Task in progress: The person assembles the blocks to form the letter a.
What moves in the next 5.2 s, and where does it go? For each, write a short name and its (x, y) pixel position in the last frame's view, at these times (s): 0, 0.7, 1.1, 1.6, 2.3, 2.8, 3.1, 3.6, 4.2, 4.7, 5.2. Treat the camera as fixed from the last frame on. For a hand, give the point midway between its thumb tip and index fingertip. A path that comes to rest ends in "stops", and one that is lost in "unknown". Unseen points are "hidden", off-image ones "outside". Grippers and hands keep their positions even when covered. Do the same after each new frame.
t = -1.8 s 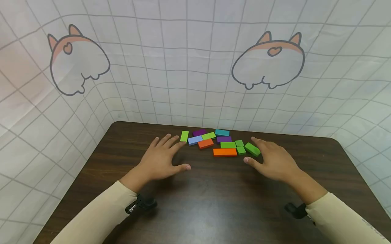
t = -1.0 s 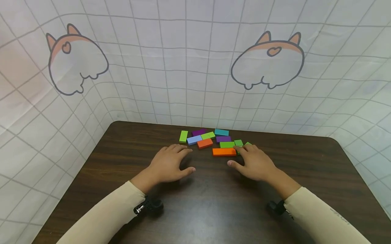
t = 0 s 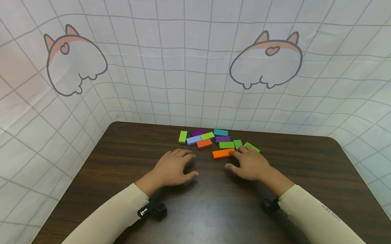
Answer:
long orange block: (224, 154) (227, 158) (229, 159) (232, 161) stops
small green square block: (239, 148) (239, 148) (239, 148) (239, 148) (239, 148) (239, 148) (239, 147) (239, 149) (242, 150) (241, 160) (239, 171)
left hand: (196, 163) (212, 168) (217, 169) (224, 173) (227, 175) stops
right hand: (226, 158) (229, 159) (230, 160) (232, 161) (232, 161) (237, 149) (237, 149) (238, 150) (240, 151) (240, 161) (238, 171)

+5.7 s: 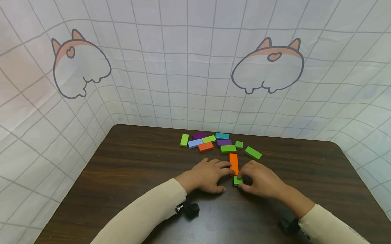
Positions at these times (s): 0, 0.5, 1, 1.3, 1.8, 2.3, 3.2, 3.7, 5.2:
green rectangular block: (229, 148) (229, 148) (229, 148) (229, 148) (229, 148) (229, 148) (229, 148) (229, 149) (221, 153)
right hand: (236, 180) (235, 180) (233, 175) (231, 168) stops

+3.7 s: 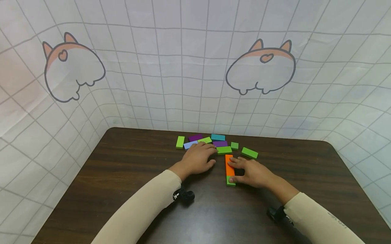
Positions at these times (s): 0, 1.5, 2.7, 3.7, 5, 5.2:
green rectangular block: (224, 150) (217, 154) stops
left hand: (215, 155) (210, 154) (207, 151) (197, 152) stops

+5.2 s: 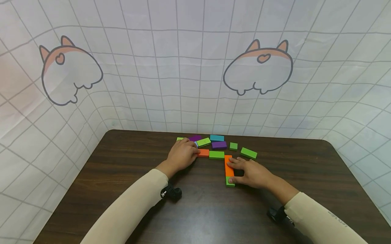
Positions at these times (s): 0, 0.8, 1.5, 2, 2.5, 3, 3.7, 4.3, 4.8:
light blue rectangular block: (195, 144) (192, 146) (190, 147) (187, 150) (185, 152) (185, 153) (185, 157) (186, 158) (187, 161)
left hand: (198, 152) (193, 150) (186, 150) (184, 152) (182, 155) (183, 157) (185, 158) (185, 159) (187, 161)

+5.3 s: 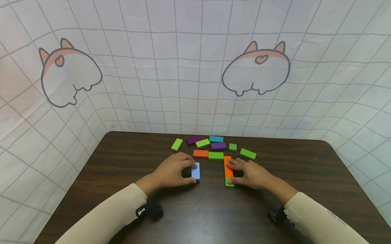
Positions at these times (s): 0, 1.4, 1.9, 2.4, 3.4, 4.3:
light blue rectangular block: (195, 171) (218, 191) (223, 196) (223, 198) (229, 198) (231, 196)
left hand: (195, 172) (218, 192) (222, 197) (222, 198) (223, 196) (226, 194)

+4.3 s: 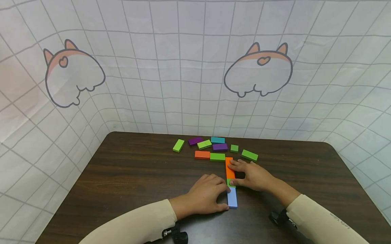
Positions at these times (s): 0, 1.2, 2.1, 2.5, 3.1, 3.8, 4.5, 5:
left hand: (227, 196) (216, 178) (188, 155) (182, 151) (179, 148) (179, 149) (174, 149) (179, 152)

